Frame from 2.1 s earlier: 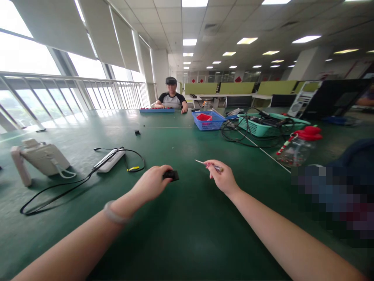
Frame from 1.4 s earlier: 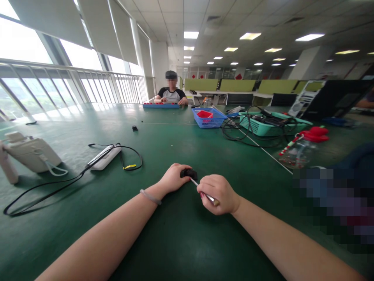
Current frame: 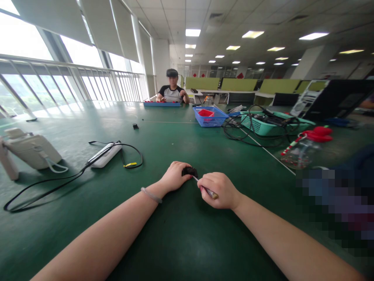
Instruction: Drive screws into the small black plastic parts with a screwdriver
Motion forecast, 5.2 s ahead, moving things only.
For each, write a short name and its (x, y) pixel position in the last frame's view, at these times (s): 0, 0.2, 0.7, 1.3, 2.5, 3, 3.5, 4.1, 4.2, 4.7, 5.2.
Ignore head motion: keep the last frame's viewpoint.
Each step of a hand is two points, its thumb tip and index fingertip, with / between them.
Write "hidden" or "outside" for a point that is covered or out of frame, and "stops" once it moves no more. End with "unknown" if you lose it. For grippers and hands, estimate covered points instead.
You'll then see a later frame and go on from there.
small metal screwdriver: (206, 188) (204, 189) (204, 183) (210, 170) (212, 172) (223, 161) (216, 165) (223, 163) stops
black plastic housing: (190, 172) (190, 172) (189, 171) (189, 172) (189, 173) (191, 173) (191, 173) (194, 177) (192, 177) (117, 191) (88, 194)
small black plastic insert: hidden hidden (193, 167) (203, 160) (203, 160) (203, 160) (198, 168) hidden hidden hidden hidden
flat black plastic frame: hidden hidden hidden hidden (194, 175) (187, 160) hidden hidden hidden hidden (75, 180)
left hand: (191, 176)/(192, 168) (191, 176)/(191, 168) (190, 176)/(191, 168) (192, 178)/(193, 169) (192, 179)/(193, 167) (186, 165)/(187, 154) (183, 172)/(190, 164) (200, 180)/(200, 174) (197, 179)/(197, 176) (126, 193)/(128, 190) (71, 175)/(75, 175)
right hand: (203, 188)/(200, 190) (201, 189)/(199, 190) (201, 185)/(199, 185) (208, 168)/(205, 172) (211, 169)/(207, 174) (224, 158)/(220, 161) (218, 162)/(213, 164) (228, 159)/(224, 162) stops

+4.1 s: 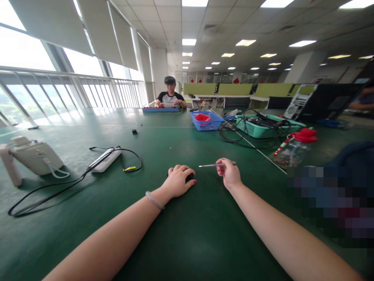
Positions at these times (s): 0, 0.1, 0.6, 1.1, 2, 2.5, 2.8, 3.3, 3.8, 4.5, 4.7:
black plastic housing: (190, 178) (188, 178) (117, 193) (90, 196) (90, 196) (90, 196) (90, 196) (90, 196) (91, 195) (121, 185) (128, 182)
flat black plastic frame: hidden hidden hidden (77, 183) (82, 192) (89, 186) (85, 189) (87, 189) (87, 195) hidden hidden
left hand: (196, 181)/(196, 175) (193, 180)/(193, 177) (126, 195)/(127, 192) (74, 179)/(78, 179) (85, 192)/(91, 185) (86, 195)/(98, 188) (78, 192)/(80, 184) (80, 195)/(80, 192) (87, 198)/(92, 187) unknown

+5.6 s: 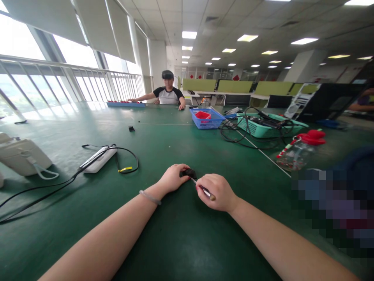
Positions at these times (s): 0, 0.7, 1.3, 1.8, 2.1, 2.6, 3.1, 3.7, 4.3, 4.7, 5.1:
small metal screwdriver: (203, 188) (203, 189) (208, 185) (204, 187) (205, 176) (209, 173) (210, 178) (209, 177) (209, 167) (205, 171) (206, 171)
left hand: (188, 177)/(191, 170) (189, 177)/(191, 169) (189, 177)/(191, 169) (189, 177)/(191, 169) (189, 177)/(190, 169) (190, 180)/(192, 169) (190, 181)/(191, 168) (191, 182)/(193, 169) (178, 169)/(182, 165) (194, 180)/(193, 170) (186, 173)/(188, 158)
right hand: (199, 188)/(198, 190) (199, 188)/(199, 190) (203, 185)/(203, 187) (200, 186)/(199, 189) (202, 177)/(201, 179) (204, 169)/(206, 175) (204, 173)/(207, 182) (204, 174)/(205, 180) (205, 169)/(205, 168) (202, 172)/(200, 170) (203, 172)/(201, 172)

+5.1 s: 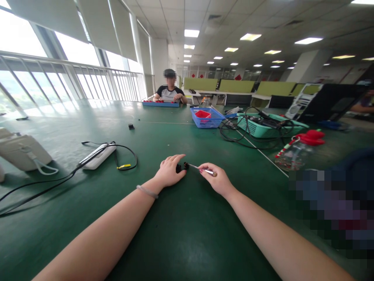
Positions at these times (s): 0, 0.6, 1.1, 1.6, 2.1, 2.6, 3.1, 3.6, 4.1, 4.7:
small metal screwdriver: (203, 169) (213, 165) (211, 166) (211, 166) (210, 167) (209, 168) (209, 168) (209, 168) (208, 169) (207, 178)
black plastic housing: (179, 169) (165, 185) (83, 189) (83, 189) (83, 189) (83, 189) (87, 188) (83, 188) (120, 195) (184, 172)
flat black plastic frame: hidden hidden hidden (74, 171) (81, 181) (65, 196) hidden hidden hidden hidden
left hand: (184, 171)/(186, 156) (170, 189)/(173, 182) unknown
right hand: (200, 170)/(198, 170) (214, 161)/(211, 164) (212, 162)/(209, 166) (211, 163)/(208, 167) (211, 164)/(207, 167) (210, 165)/(207, 168) (209, 165)/(207, 168) (209, 165)/(207, 168) (207, 165)/(205, 168) (202, 176)/(201, 182)

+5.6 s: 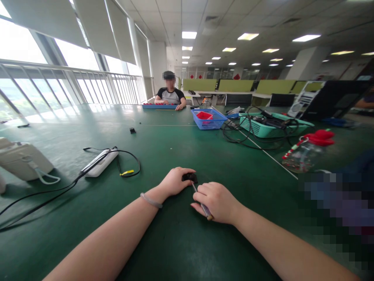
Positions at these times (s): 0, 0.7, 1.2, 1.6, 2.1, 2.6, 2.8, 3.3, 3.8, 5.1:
small metal screwdriver: (202, 202) (203, 198) (203, 198) (206, 191) (206, 183) (212, 178) (214, 178) (206, 188) (212, 178) (215, 172)
right hand: (194, 203)/(199, 203) (196, 197)/(200, 200) (197, 198)/(200, 200) (200, 190)/(202, 193) (202, 187)/(200, 183) (207, 176)/(204, 179) (210, 175)/(207, 180) (200, 188)/(197, 192) (207, 178)/(204, 180) (214, 171)/(210, 171)

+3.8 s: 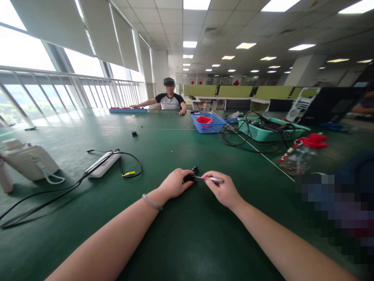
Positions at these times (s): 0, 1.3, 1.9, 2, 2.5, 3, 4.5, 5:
black plastic housing: (189, 179) (192, 179) (195, 191) (189, 195) (106, 202) (95, 204) stops
left hand: (193, 183)/(194, 174) (197, 185)/(197, 169) (194, 192)/(201, 188) (186, 195)/(195, 193) (115, 205)/(117, 196) (87, 196)/(98, 186) (92, 207)/(100, 195) (91, 195)/(89, 195)
right hand: (205, 178)/(202, 181) (211, 172)/(208, 172) (211, 173)/(207, 173) (210, 173)/(207, 173) (207, 177)/(203, 176) (207, 178)/(202, 176) (205, 180)/(201, 179) (205, 180)/(200, 179)

